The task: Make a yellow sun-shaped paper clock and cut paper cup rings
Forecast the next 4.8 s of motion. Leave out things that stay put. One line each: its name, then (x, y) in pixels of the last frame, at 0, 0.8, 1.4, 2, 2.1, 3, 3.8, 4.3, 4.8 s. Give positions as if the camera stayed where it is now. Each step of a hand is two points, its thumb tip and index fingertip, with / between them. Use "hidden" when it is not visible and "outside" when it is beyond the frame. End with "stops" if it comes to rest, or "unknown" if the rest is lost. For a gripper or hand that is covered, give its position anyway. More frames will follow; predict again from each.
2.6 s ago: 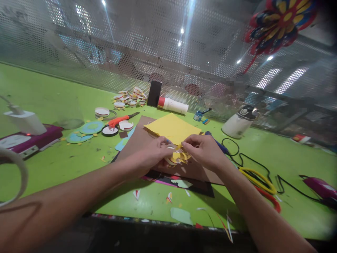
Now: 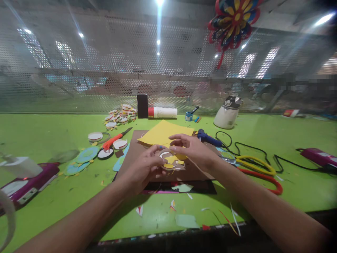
left hand: (171, 162)/(169, 150) (171, 161)/(170, 149) (171, 163)/(170, 150) (169, 163)/(170, 152) (169, 163)/(169, 151) (168, 155)/(171, 154) (168, 152)/(169, 150) (169, 160)/(164, 149) (168, 161)/(163, 150)
right hand: (170, 148)/(169, 140) (173, 146)/(168, 139) (172, 150)/(167, 140) (178, 132)/(174, 138) (177, 132)/(175, 138) (172, 156)/(168, 145) (172, 153)/(170, 144) (172, 149)/(170, 143) (174, 162)/(173, 163)

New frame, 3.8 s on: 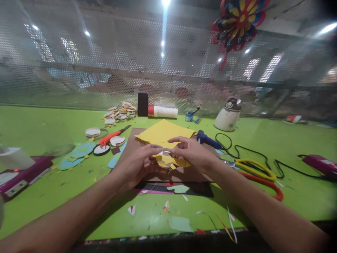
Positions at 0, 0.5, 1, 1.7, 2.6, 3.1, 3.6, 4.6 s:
left hand: (165, 151)/(167, 149) (166, 159)/(161, 148) (165, 160)/(161, 149) (164, 162)/(163, 150) (164, 161)/(162, 149) (165, 161)/(162, 153) (166, 163)/(164, 154) (166, 159)/(164, 153)
right hand: (169, 152)/(167, 143) (169, 148)/(168, 142) (171, 162)/(170, 162) (172, 163)/(175, 170) (173, 158)/(174, 162) (175, 153)/(173, 148) (181, 159)/(174, 161) (182, 151)/(176, 153)

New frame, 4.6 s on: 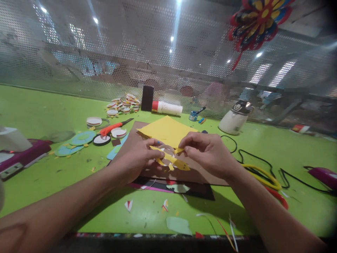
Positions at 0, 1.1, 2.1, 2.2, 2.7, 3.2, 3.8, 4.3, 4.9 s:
yellow paper turtle cutout on a white cup ring: (170, 158) (166, 169) (165, 168) (164, 168) (165, 166) (165, 166) (165, 166) (165, 167) (167, 169)
left hand: (168, 156)/(167, 149) (166, 163)/(171, 146) (168, 161)/(171, 149) (169, 159)/(172, 149) (166, 140)/(177, 145) (176, 160)/(175, 148) (177, 158)/(172, 151) (174, 160)/(170, 153) (174, 164)/(170, 156)
right hand: (187, 149)/(180, 150) (171, 155)/(166, 146) (170, 154)/(164, 143) (169, 154)/(165, 143) (171, 153)/(166, 143) (173, 156)/(167, 145) (171, 153)/(169, 146) (170, 158)/(166, 151) (171, 157)/(165, 151)

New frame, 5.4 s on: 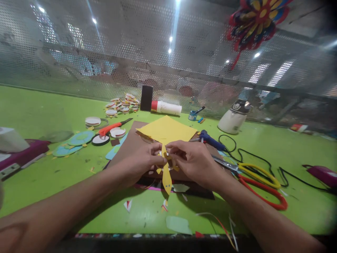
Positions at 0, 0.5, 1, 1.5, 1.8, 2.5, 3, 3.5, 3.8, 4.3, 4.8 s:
yellow paper turtle cutout on a white cup ring: (166, 169) (166, 167) (165, 167) (163, 162) (161, 157) (158, 157) (158, 154) (155, 154) (156, 157) stops
blue hot glue gun: (211, 141) (211, 141) (211, 141) (211, 141) (211, 141) (208, 137) (226, 112) (194, 136) (189, 145) (186, 146) (185, 146)
left hand: (172, 163)/(172, 154) (174, 162)/(174, 150) (174, 162)/(175, 149) (170, 155)/(167, 144) (168, 150)/(164, 139) (162, 148)/(158, 140) (163, 146)/(158, 140) (155, 146)/(156, 141) (156, 150)/(157, 143) stops
right hand: (172, 155)/(166, 151) (171, 153)/(166, 147) (173, 149)/(169, 144) (196, 122)/(194, 126) (211, 115)/(211, 120) (207, 141)/(208, 139) (219, 114)/(216, 119) (193, 145)/(193, 155) (188, 154)/(188, 162) (185, 155)/(185, 160) (184, 154)/(187, 162)

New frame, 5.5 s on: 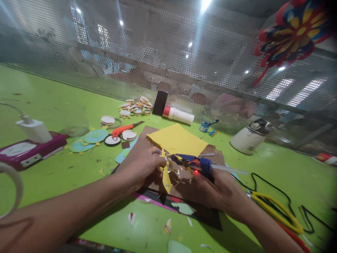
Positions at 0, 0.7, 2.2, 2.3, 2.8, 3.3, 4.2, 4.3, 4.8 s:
blue hot glue gun: (196, 164) (197, 164) (199, 164) (200, 163) (210, 152) (224, 150) (229, 160) stops
left hand: (168, 165)/(167, 158) (169, 164)/(168, 159) (168, 166)/(167, 159) (168, 165)/(168, 159) (168, 164)/(167, 157) (176, 164)/(172, 155) (176, 166)/(172, 155) (176, 168)/(172, 157) (174, 173)/(173, 161)
right hand: (194, 174)/(192, 177) (195, 173)/(195, 179) (197, 173)/(197, 180) (197, 173)/(197, 178) (206, 158)/(205, 160) (221, 157)/(221, 151) (219, 149)/(213, 145) (204, 154)/(199, 154) (179, 168)/(175, 170)

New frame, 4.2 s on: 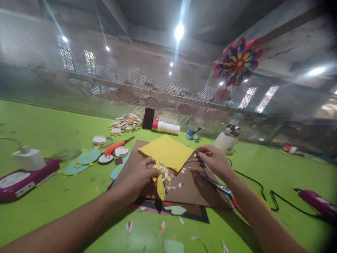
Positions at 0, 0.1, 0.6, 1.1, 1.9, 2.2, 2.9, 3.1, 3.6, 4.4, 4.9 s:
yellow paper turtle cutout on a white cup ring: (160, 179) (161, 180) (160, 185) (162, 186) (162, 185) (162, 186) (161, 188) (161, 189) (162, 188) stops
left hand: (165, 173)/(161, 164) (165, 175)/(162, 166) (164, 180)/(163, 170) (165, 181)/(165, 171) (167, 182)/(166, 168) (169, 183)/(166, 170) (165, 183)/(165, 172) (165, 185)/(165, 173) (168, 184)/(167, 172) stops
right hand: (200, 153)/(196, 151) (187, 159)/(184, 160) (169, 175)/(165, 177) (171, 179)/(168, 182) (172, 179)/(171, 183) (170, 179)/(169, 183) (171, 185)/(169, 184) (170, 186)/(169, 184) (170, 183)/(171, 182) (174, 176)/(175, 178) (178, 176)/(173, 179)

